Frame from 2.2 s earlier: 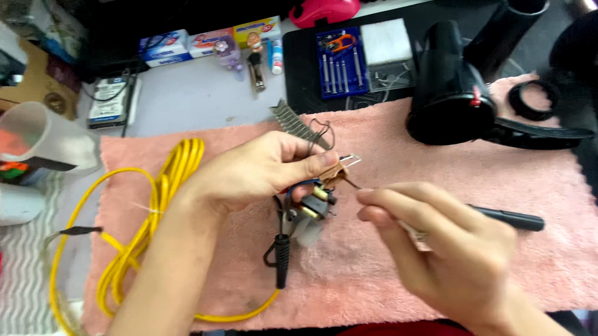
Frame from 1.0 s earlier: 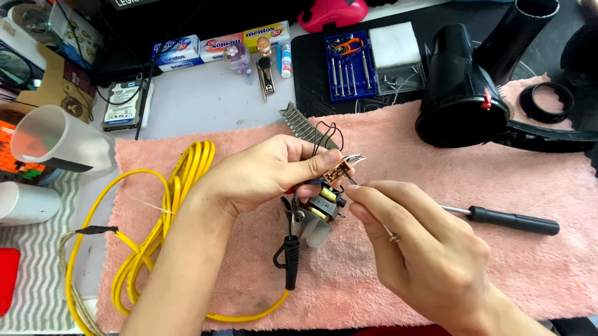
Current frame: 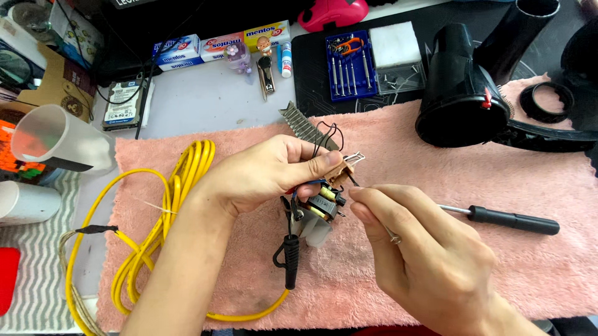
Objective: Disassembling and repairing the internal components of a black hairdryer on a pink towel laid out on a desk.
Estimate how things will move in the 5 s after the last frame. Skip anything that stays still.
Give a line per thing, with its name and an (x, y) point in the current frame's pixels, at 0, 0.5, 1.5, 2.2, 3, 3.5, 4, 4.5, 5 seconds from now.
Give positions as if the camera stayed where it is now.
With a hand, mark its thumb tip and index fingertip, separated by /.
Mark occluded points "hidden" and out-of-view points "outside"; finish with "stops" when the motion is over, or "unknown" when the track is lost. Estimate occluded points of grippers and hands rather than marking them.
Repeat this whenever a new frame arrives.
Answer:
thin silver precision screwdriver: (372, 207) (371, 206) (556, 83) (553, 85) (443, 269) (392, 222) (416, 230) (468, 210) (486, 258)
small red plastic switch button: hidden hidden (519, 109) (533, 89) (395, 268) (367, 259) (371, 260) (383, 250) (390, 250)
left hand: (341, 158)/(344, 183) (341, 157)/(344, 184) (319, 232)/(323, 241) unknown
right hand: (363, 208)/(354, 196) (362, 211)/(351, 193) (531, 97)/(531, 92) (532, 97)/(535, 96) (405, 282)/(409, 259) (380, 215)/(378, 209) (405, 225)/(406, 218) (459, 222)/(459, 231) (479, 256)/(478, 258)

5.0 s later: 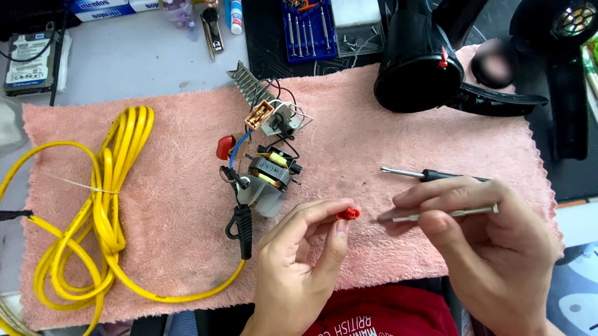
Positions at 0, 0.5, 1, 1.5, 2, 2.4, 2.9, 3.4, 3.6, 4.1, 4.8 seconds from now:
thin silver precision screwdriver: (439, 215) (492, 191) (469, 187) (460, 216) (400, 200) (397, 207) (412, 204) (464, 185) (462, 184) (457, 194) (383, 194)
small red plastic switch button: (349, 214) (352, 208) (356, 203) (361, 207) (367, 205) (376, 215) (383, 217) (374, 213) (371, 212) (362, 208) (353, 219)
left hand: (342, 223)/(351, 206) (337, 208)/(363, 167) (339, 219)/(356, 194) (356, 214)/(359, 202) (350, 215)/(368, 196) (347, 222)/(387, 200) (344, 225)/(390, 204) (360, 214)/(376, 185) (352, 206)/(366, 183) (361, 223)/(352, 209) (352, 231)/(338, 221)
right hand: (433, 214)/(432, 215) (504, 177)/(487, 183) (477, 178)/(459, 179) (434, 213)/(434, 206) (377, 220)/(361, 208) (377, 221)/(373, 214) (388, 217)/(390, 214) (429, 187)/(420, 188) (439, 175)/(415, 184) (485, 168)/(428, 176) (379, 191)/(369, 179)

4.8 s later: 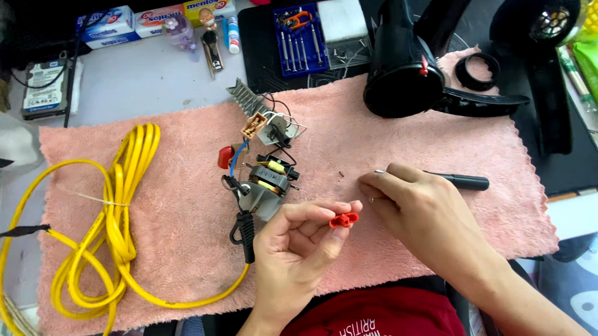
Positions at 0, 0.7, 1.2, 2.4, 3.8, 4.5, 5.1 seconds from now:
thin silver precision screwdriver: (376, 197) (377, 192) (388, 228) (389, 247) (396, 204) (348, 170) (366, 198)
tiny metal spring: (341, 174) (341, 174) (341, 174) (341, 174) (341, 174) (341, 174) (342, 201)
right hand: (372, 194)/(362, 183) (369, 202)/(369, 189) (361, 218)/(358, 214) (357, 223)/(352, 222) (415, 195)/(385, 207) (357, 176)/(332, 163) (346, 207)/(341, 203)

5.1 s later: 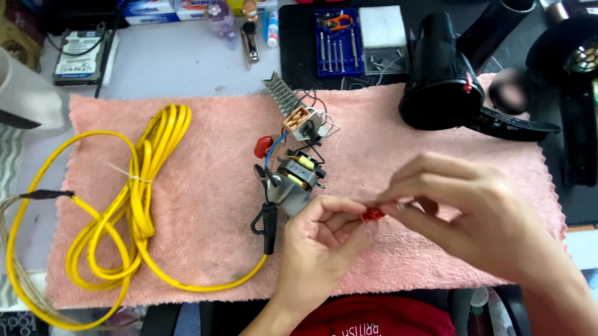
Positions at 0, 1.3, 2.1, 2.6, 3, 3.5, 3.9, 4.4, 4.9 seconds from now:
thin silver precision screwdriver: (406, 203) (411, 221) (426, 213) (510, 214) (453, 215) (448, 216) stops
small red plastic switch button: (373, 215) (375, 219) (381, 224) stops
left hand: (373, 230)/(359, 214) (377, 229)/(370, 216) (380, 235)/(374, 223) (384, 233)/(377, 218) stops
right hand: (386, 209)/(379, 205) (394, 229)/(383, 222) (391, 235)/(395, 226) (551, 212)/(468, 202) (461, 209)/(436, 220) (453, 209)/(428, 225) (446, 211)/(423, 231) stops

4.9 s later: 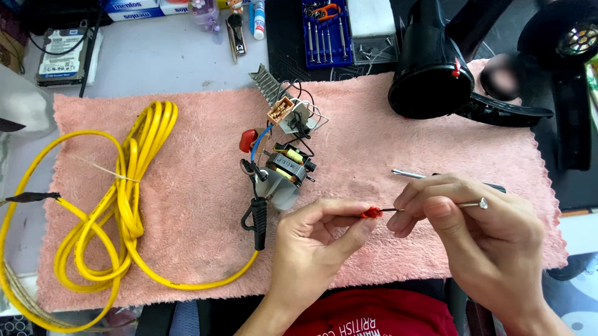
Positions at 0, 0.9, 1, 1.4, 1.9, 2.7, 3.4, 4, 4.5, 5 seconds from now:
thin silver precision screwdriver: (433, 207) (434, 209) (449, 205) (426, 191) (415, 190) (415, 188) (418, 189) (414, 207) (565, 107) (504, 65)
small red plastic switch button: (372, 213) (373, 213) (374, 211) (370, 208) (367, 207) (367, 207) (368, 207) (383, 210) (510, 89) (477, 71)
left hand: (374, 226)/(368, 211) (373, 224)/(368, 211) (373, 225)/(367, 210) (370, 222)/(360, 209) (368, 221)/(360, 207) (369, 222)/(362, 206) (370, 221)/(363, 206) (377, 225)/(372, 207) (382, 230)/(375, 209) (384, 229)/(380, 213)
right hand: (429, 197)/(409, 222) (439, 199)/(415, 224) (457, 194)/(426, 217) (421, 193)/(411, 192) (413, 188)/(404, 188) (408, 191)/(401, 190) (412, 192)/(405, 189) (398, 221)/(384, 208) (518, 106)/(516, 96) (491, 72)/(487, 69)

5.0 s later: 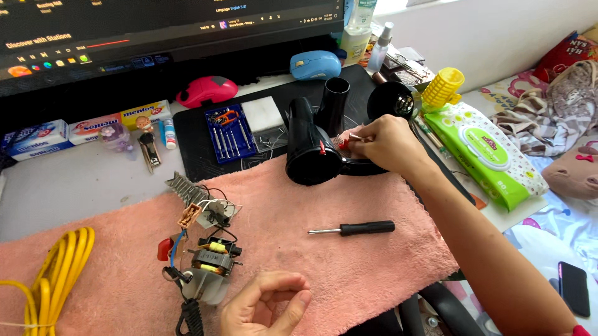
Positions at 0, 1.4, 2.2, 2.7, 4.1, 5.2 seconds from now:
thin silver precision screwdriver: (359, 138) (264, 243) (248, 297) (250, 325) (237, 330) (248, 326)
small red plastic switch button: (344, 145) (316, 161) stops
left hand: (307, 295)/(299, 281) (136, 272)/(140, 242) (166, 301)/(185, 263) (186, 309)/(204, 268) (202, 304)/(211, 263) (209, 310)/(203, 272)
right hand: (352, 145)/(351, 142) (267, 250)/(261, 243) (228, 302)/(212, 298) (229, 319)/(213, 307) (222, 334)/(208, 309) (227, 320)/(212, 305)

